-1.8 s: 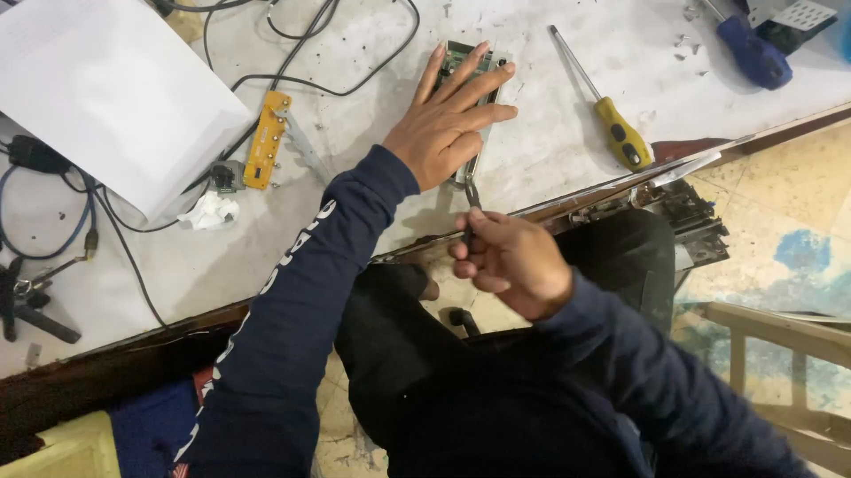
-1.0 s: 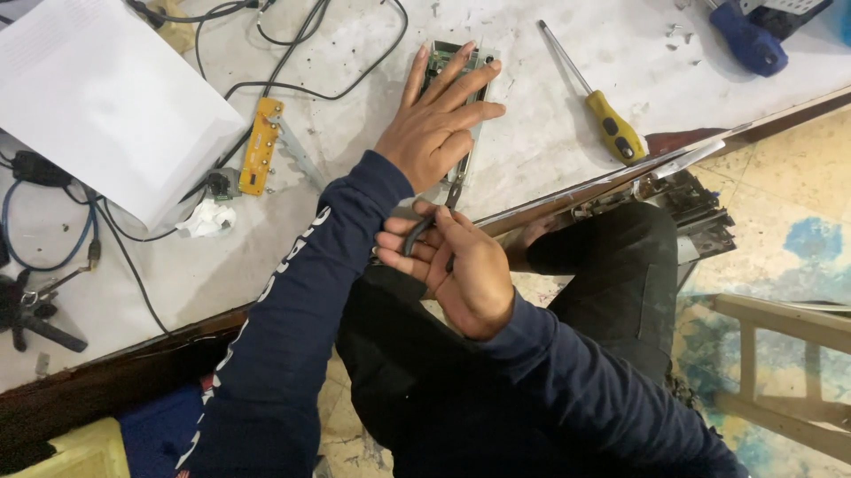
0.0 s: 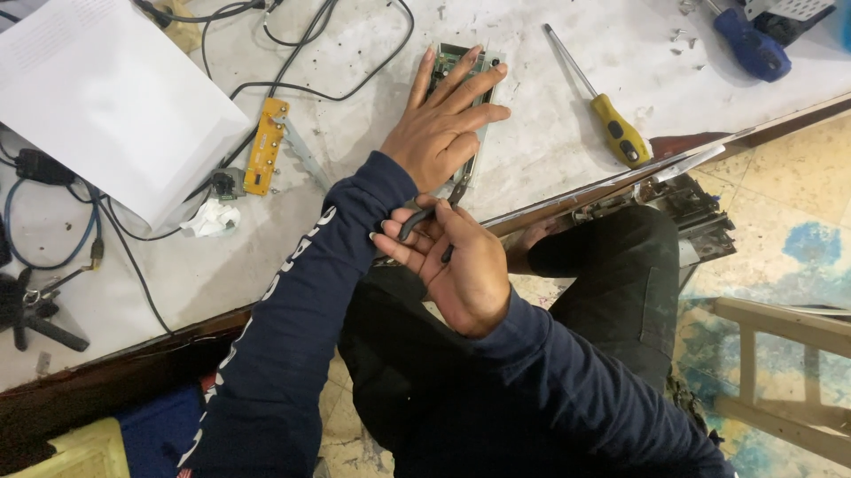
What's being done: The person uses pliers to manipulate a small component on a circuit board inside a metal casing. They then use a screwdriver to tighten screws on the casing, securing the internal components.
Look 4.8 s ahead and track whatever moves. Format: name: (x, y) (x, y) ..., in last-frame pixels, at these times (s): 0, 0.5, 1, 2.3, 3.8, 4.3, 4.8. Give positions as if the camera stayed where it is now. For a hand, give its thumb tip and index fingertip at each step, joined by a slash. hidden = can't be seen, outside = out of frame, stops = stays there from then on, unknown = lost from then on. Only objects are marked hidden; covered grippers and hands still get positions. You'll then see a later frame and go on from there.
black-handled pliers: (436, 219) (460, 215) (486, 238) (481, 207) (483, 204) (468, 210) (462, 207)
metal casing with green circuit board: (460, 109) (458, 111) (458, 110) (455, 126) stops
left hand: (473, 132)/(507, 121) (474, 133)/(499, 127) (477, 127)/(505, 124) (450, 141)/(509, 87) (438, 153)/(499, 75) stops
right hand: (443, 204)/(418, 205) (453, 215)/(446, 226) (488, 233)/(457, 248) (477, 193)/(445, 221) (480, 186)/(450, 215) (470, 193)/(430, 213) (462, 191)/(421, 210)

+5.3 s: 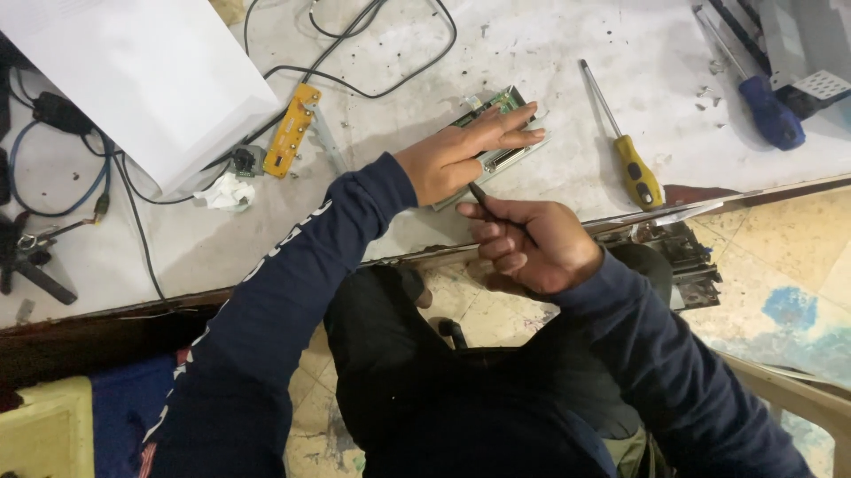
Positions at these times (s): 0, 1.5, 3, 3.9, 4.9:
black-handled pliers: (488, 211) (511, 217) (480, 191) (680, 124) (634, 113)
left hand: (468, 169)/(536, 110) (498, 142)/(533, 101) (499, 149)/(534, 108) (487, 173)/(479, 155) (474, 183)/(475, 180)
right hand: (489, 196)/(461, 209) (509, 219)/(505, 222) (497, 207)/(515, 201) (684, 133)/(700, 133) (636, 126)/(655, 122)

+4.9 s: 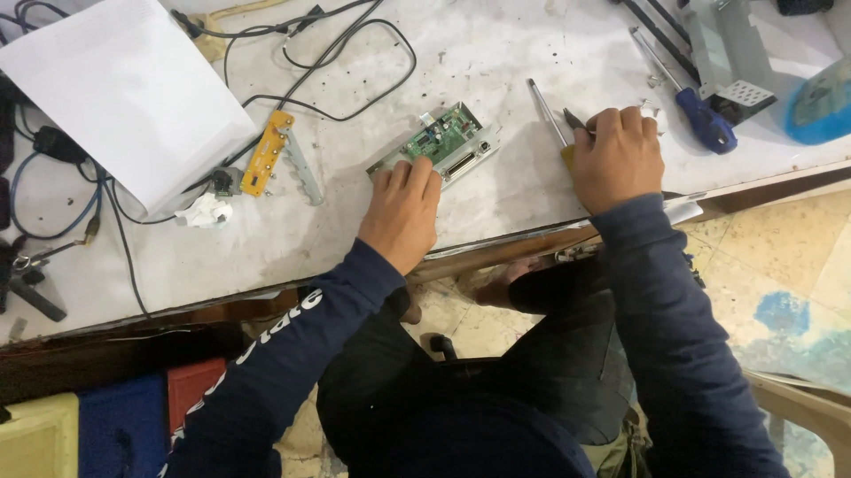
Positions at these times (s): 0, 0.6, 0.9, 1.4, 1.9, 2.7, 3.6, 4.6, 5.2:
black-handled pliers: (578, 126) (596, 143) stops
left hand: (429, 193)/(429, 190) (424, 197)/(426, 192) (417, 181)/(419, 183) (418, 185)/(419, 174) (422, 174)/(408, 174) (412, 173)/(415, 172) (417, 165)/(409, 170) (417, 161)/(413, 164) (412, 156)/(408, 163)
right hand: (584, 138)/(599, 133) (490, 166)/(480, 100) (495, 168)/(492, 123) (484, 170)/(481, 124) stops

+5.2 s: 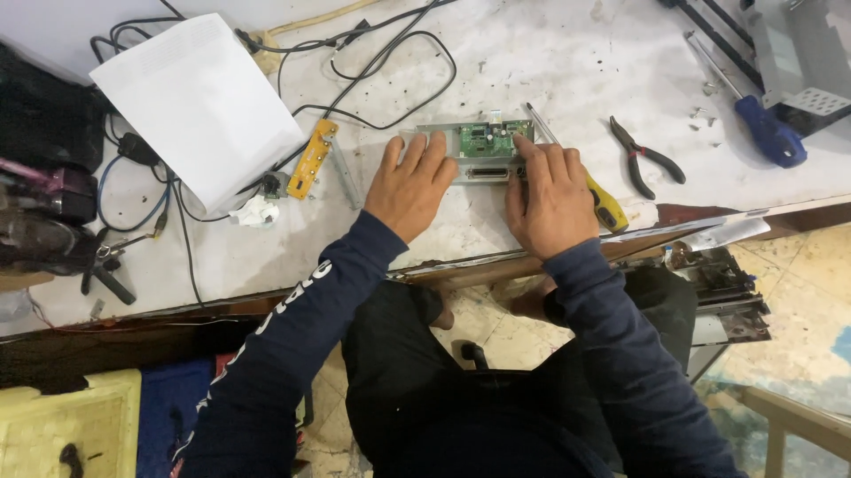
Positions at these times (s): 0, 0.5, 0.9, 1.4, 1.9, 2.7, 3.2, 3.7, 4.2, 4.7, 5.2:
left hand: (445, 165)/(440, 172) (450, 167)/(443, 172) (444, 168)/(444, 174) (446, 170)/(445, 173) (441, 169)/(446, 171) (438, 168)/(439, 173) (374, 139)/(376, 135) (407, 176)/(405, 166) (401, 178)/(415, 172) (402, 175)/(406, 179) (409, 175)/(408, 176)

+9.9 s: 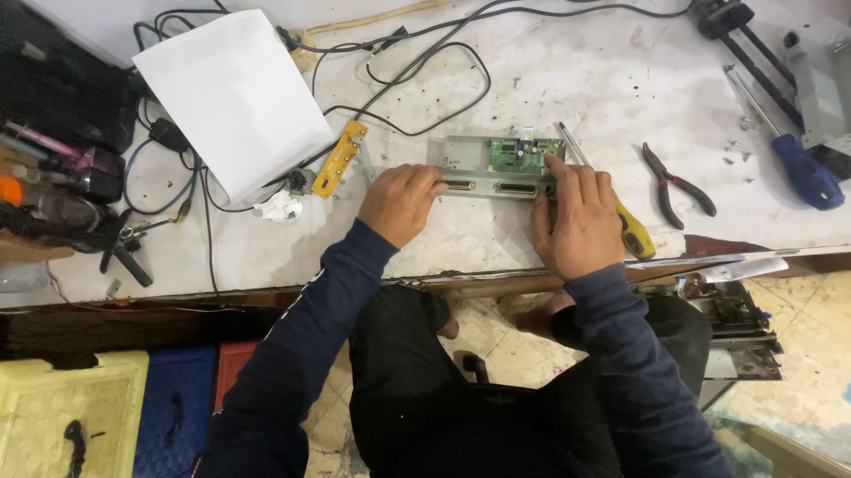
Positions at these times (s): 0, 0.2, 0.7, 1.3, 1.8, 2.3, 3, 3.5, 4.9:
left hand: (441, 186)/(436, 185) (439, 187)/(442, 186) (444, 189)/(440, 183) (446, 188)/(440, 183) (410, 175)/(412, 169) (417, 179)/(424, 169) (419, 185)/(416, 185) (357, 180)/(349, 183) (462, 188)/(461, 183)

